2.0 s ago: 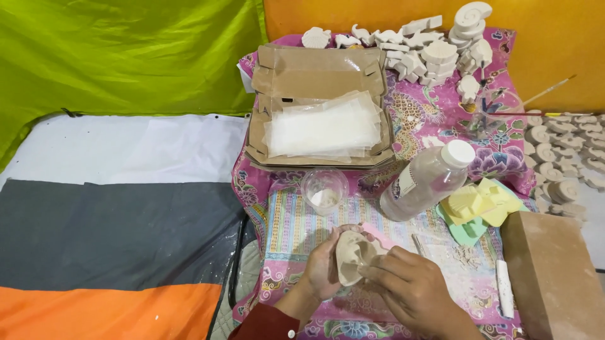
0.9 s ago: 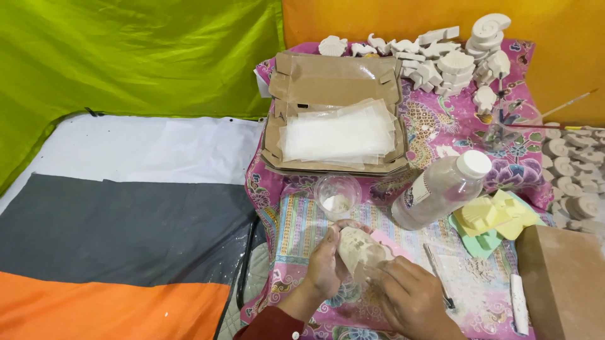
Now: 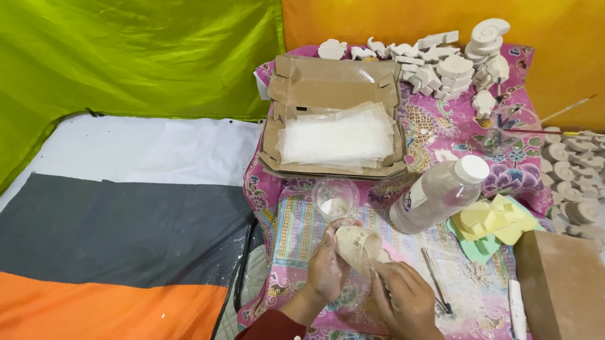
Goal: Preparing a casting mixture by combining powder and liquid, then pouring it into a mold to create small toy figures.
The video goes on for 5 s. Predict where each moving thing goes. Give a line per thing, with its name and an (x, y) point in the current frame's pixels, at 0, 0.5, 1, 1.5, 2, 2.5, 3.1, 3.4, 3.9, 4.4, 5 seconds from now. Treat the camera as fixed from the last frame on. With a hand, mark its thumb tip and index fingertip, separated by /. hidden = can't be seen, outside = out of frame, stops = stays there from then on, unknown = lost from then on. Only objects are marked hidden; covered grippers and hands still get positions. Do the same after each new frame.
clear plastic cup coated with beige plaster: (359, 249) (358, 251) (361, 252) (361, 251) (362, 255) (370, 245) (384, 242) (386, 244) (393, 249) stops
thin metal stirring spoon: (382, 281) (389, 266) (385, 275) (369, 261) (367, 255) (391, 265) (417, 277) (420, 271) (416, 262) stops
left hand: (331, 230)/(350, 220) (330, 230)/(350, 222) (336, 230)/(360, 226) (335, 228)/(357, 224) (340, 227)/(362, 227) (346, 215)/(371, 216) (367, 218)/(385, 216) (373, 223)/(391, 220) (383, 237)/(396, 230) stops
right hand: (375, 275)/(375, 263) (383, 264)/(381, 253) (376, 266)/(375, 256) (376, 280)/(370, 265) (377, 283)/(368, 264) (387, 276)/(378, 262) (401, 269)/(397, 258) (409, 269)/(400, 258) (411, 264)/(410, 258) (406, 268)/(404, 259) (409, 266)/(405, 261)

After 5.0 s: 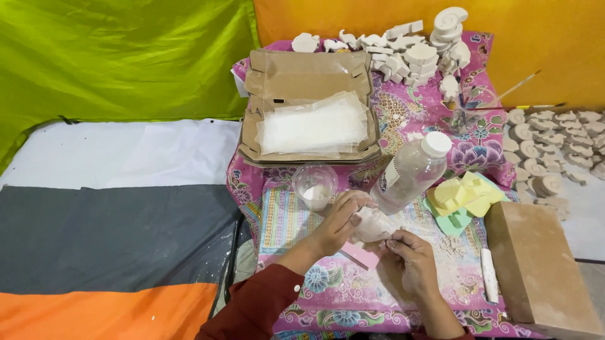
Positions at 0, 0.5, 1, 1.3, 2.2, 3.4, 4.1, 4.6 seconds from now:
left hand: (362, 215)/(375, 206) (361, 213)/(374, 206) (363, 215)/(374, 207) (367, 216)/(378, 207) (358, 209)/(372, 204) (355, 212)/(370, 206) (351, 202)/(369, 200) (355, 205)/(369, 200)
right hand: (391, 244)/(387, 239) (388, 242)/(382, 238) (389, 248)/(381, 242) (393, 251)/(384, 244) (385, 247)/(379, 239) (392, 240)/(384, 233) (376, 262)/(374, 242) (390, 248)/(384, 236)

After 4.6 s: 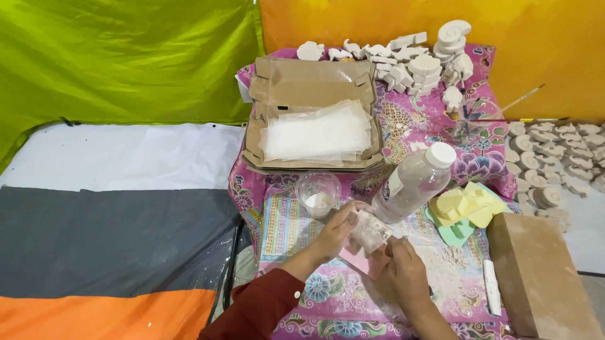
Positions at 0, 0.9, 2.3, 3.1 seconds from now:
left hand: (358, 213)/(372, 209) (368, 222)/(383, 220) (366, 224)/(380, 220) (360, 216)/(374, 214)
right hand: (391, 258)/(386, 245) (387, 266)/(385, 251) (387, 276)/(382, 256) (404, 285)/(390, 263)

